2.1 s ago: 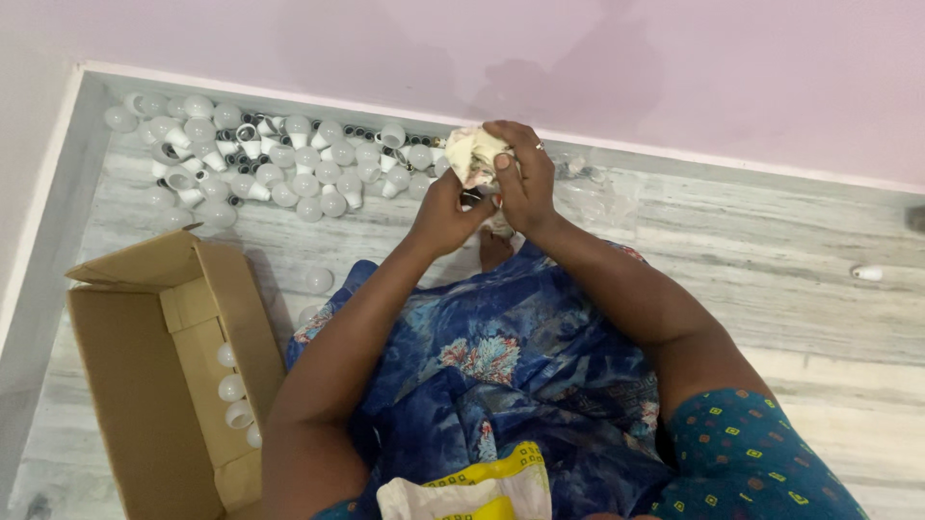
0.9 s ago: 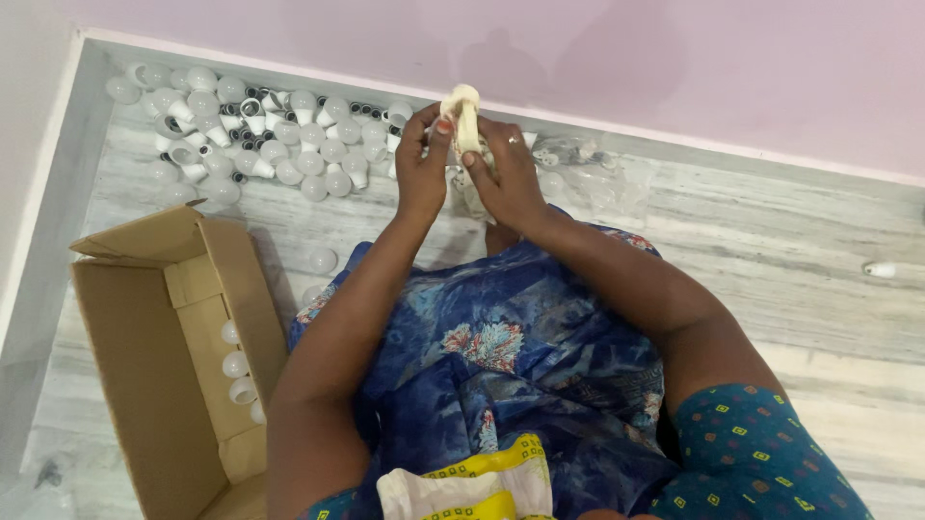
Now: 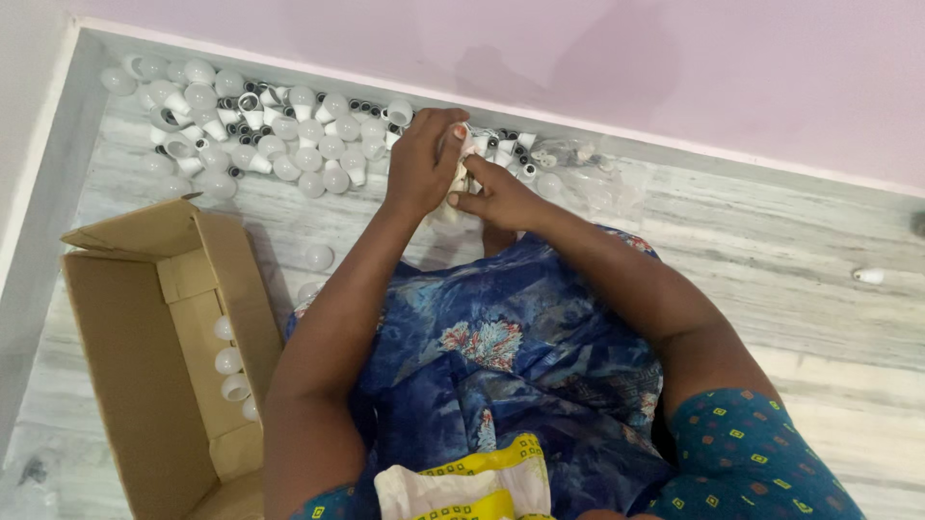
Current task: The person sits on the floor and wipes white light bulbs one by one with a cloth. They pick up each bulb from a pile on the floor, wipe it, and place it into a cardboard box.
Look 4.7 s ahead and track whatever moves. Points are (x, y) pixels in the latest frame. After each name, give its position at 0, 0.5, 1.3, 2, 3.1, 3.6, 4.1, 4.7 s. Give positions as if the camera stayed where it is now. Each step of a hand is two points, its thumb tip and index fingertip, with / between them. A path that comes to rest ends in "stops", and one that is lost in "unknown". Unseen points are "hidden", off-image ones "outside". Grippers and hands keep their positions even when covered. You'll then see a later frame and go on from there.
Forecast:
cream wiping cloth: (457, 195) (446, 222) (454, 149) (465, 173) (516, 150) (492, 213) (539, 206) (528, 147)
white bulb globe: (457, 144) (444, 156) hidden hidden (491, 152) (485, 167) (501, 158) (498, 149)
left hand: (458, 129)/(464, 118) (451, 150)/(449, 145) (450, 126)/(458, 106) (465, 156)/(476, 135) (502, 176)/(475, 142) (497, 172)/(474, 153) (510, 191)/(497, 132) (506, 175)/(484, 124)
right hand: (449, 204)/(457, 183) (446, 225)/(451, 193) (483, 176)/(464, 148) (468, 171)/(477, 121) (493, 144)/(499, 129) (490, 159)/(497, 144) (477, 176)/(478, 171) (499, 143)/(512, 134)

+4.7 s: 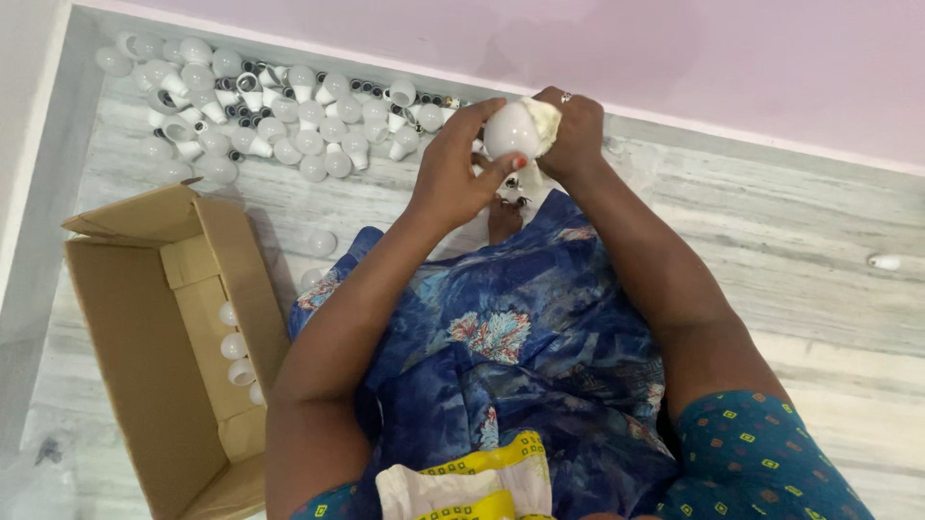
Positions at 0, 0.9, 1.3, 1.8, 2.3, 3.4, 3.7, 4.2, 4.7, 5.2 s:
cream wiping cloth: (541, 130) (534, 205) (514, 158) (522, 142) (555, 152) (548, 146) (499, 148) (549, 129) (546, 150) (512, 143)
white bulb globe: (510, 133) (514, 154) (486, 150) (463, 100) (511, 142) (513, 139) (470, 147) (504, 122) (498, 128) (469, 113)
left hand: (518, 160)/(496, 105) (504, 187)/(536, 133) (496, 155)/(486, 124) (477, 113)/(441, 77) (515, 180)/(505, 118) (515, 171)/(508, 122) (493, 161)/(473, 112) (515, 162)/(480, 108) (517, 158)/(489, 90) (479, 118)/(458, 80)
right hand: (510, 125)/(524, 115) (493, 150)/(492, 140) (496, 129)/(507, 116) (513, 111)/(520, 92) (498, 137)/(514, 79) (496, 128)/(503, 95) (476, 135)/(496, 81) (511, 99)/(514, 77) (518, 110)/(517, 91) (498, 157)/(505, 117)

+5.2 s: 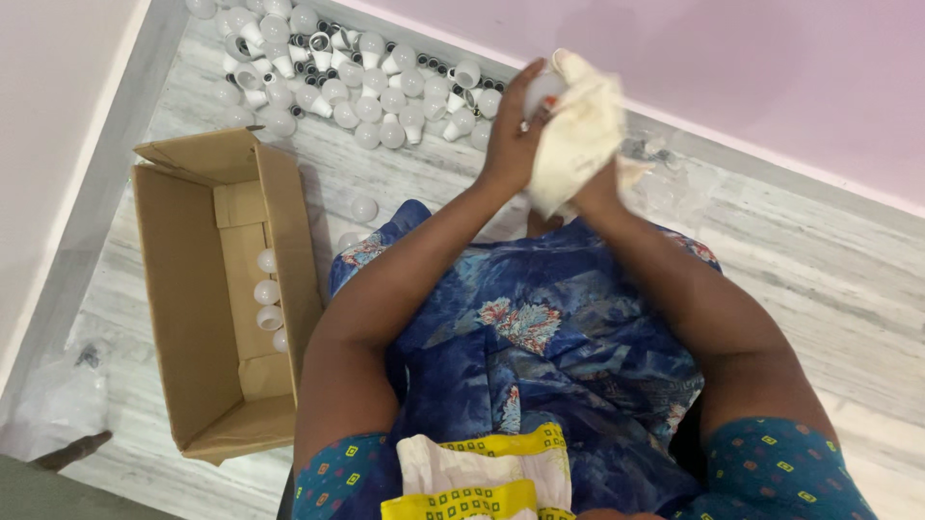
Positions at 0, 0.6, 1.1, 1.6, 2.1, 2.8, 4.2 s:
cream wiping cloth: (578, 133) (520, 164) (582, 127) (573, 126) (584, 128) (591, 128) (603, 140)
white bulb globe: (543, 95) (529, 103) (502, 79) (556, 119) (555, 128) (559, 134) (574, 142)
left hand: (554, 101)/(539, 61) (538, 96)/(534, 72) (503, 68)/(502, 47) (559, 115)/(557, 86) (571, 134)/(556, 113) (576, 165)/(557, 104) (590, 183)/(588, 100)
right hand: (562, 145)/(576, 107) (513, 175)/(510, 142) (577, 122)/(582, 89) (542, 131)/(546, 120) (565, 128)/(584, 113) (553, 137)/(576, 124) (569, 139)/(583, 127)

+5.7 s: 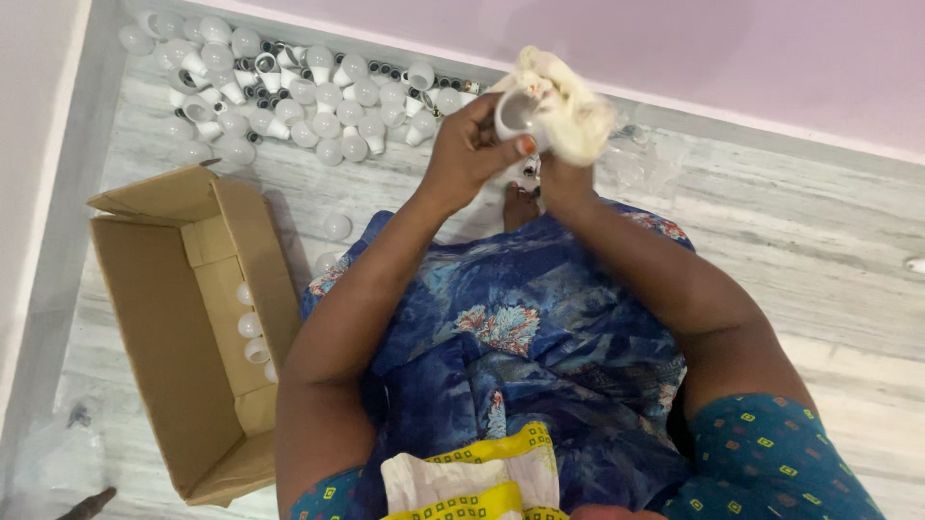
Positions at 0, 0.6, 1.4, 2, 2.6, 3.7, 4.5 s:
cream wiping cloth: (567, 108) (542, 112) (546, 94) (554, 132) (582, 114) (559, 145) (557, 102)
white bulb globe: (520, 118) (510, 109) (534, 119) (222, 231) hidden (228, 331) (228, 331)
left hand: (531, 144)/(525, 104) (520, 127)/(518, 100) (511, 134)/(529, 88) (235, 224)/(201, 241) (329, 102)/(287, 75) (533, 185)/(533, 178) (451, 78)/(483, 105)
right hand: (535, 116)/(541, 76) (521, 130)/(537, 73) (554, 85)/(527, 84) (591, 70)/(575, 66) (616, 76)/(602, 72) (602, 131)/(601, 99) (544, 126)/(560, 90)

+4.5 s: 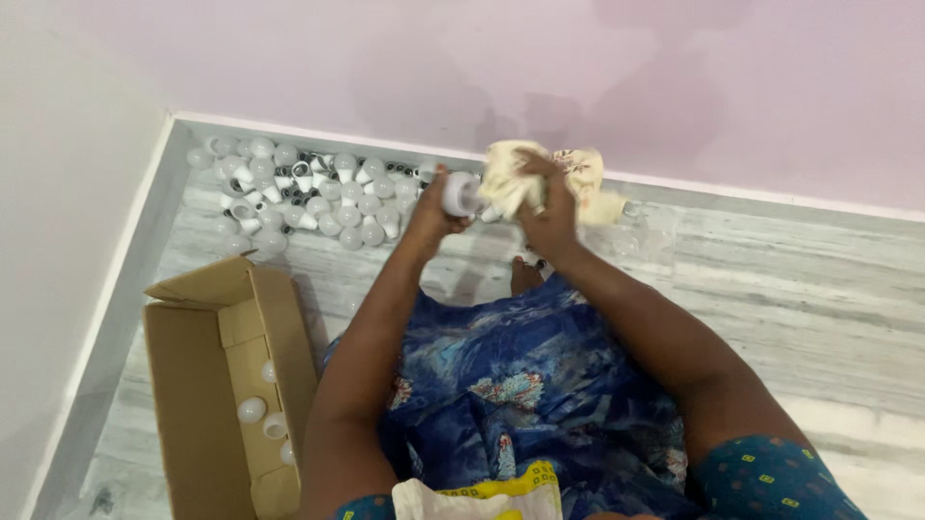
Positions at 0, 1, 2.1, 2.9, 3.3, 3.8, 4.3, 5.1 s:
cream wiping cloth: (520, 176) (493, 263) (463, 267) (471, 244) (505, 198) (490, 247) (507, 211) (503, 235)
white bulb globe: (460, 194) (483, 199) (467, 202) (466, 197) (482, 188) (476, 192) (477, 187) (481, 201)
left hand: (438, 168)/(467, 187) (495, 209)/(479, 175) (465, 197)/(462, 183) (465, 189)/(445, 151) (484, 208)/(472, 176) (478, 186)/(464, 173) (482, 214)/(479, 164) (493, 223)/(475, 181)
right hand: (513, 196)/(521, 167) (482, 194)/(476, 188) (478, 190)/(477, 184) (484, 190)/(481, 173) (482, 185)/(483, 167) (480, 185)/(483, 173) (480, 187)/(481, 182) (483, 199)/(486, 179)

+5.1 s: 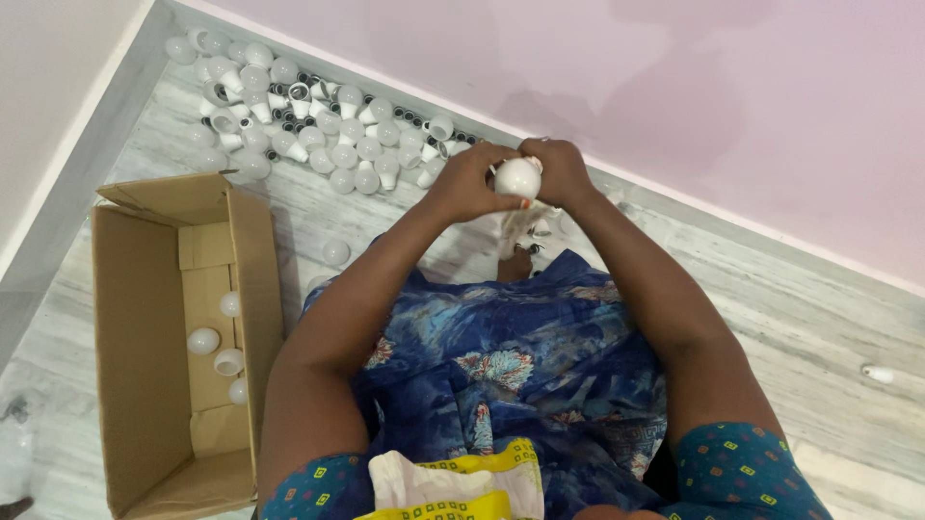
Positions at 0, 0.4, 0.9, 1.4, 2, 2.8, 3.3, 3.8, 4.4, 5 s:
cream wiping cloth: (523, 221) (532, 208) (524, 239) (497, 243) (540, 196) (492, 169) (463, 222) (466, 212) (480, 130) (498, 174)
white bulb globe: (517, 179) (527, 163) (528, 171) (528, 192) (520, 170) (480, 141) (477, 160) (473, 167) (484, 155) (495, 143)
left hand: (526, 205)/(514, 158) (533, 196)/(534, 134) (531, 207)/(542, 141) (522, 224)/(549, 164) (523, 200)/(524, 142) (475, 124)/(485, 129) (498, 162)/(476, 154) (491, 169)/(468, 166) (461, 117)/(475, 163) (500, 137)/(486, 143)
right hand: (512, 180)/(519, 161) (516, 160)/(513, 149) (504, 171)/(502, 158) (519, 210)/(505, 186) (515, 164)/(524, 153) (487, 192)/(486, 159) (474, 225)/(469, 189) (473, 228)/(470, 196) (488, 184)/(472, 150) (513, 160)/(516, 149)

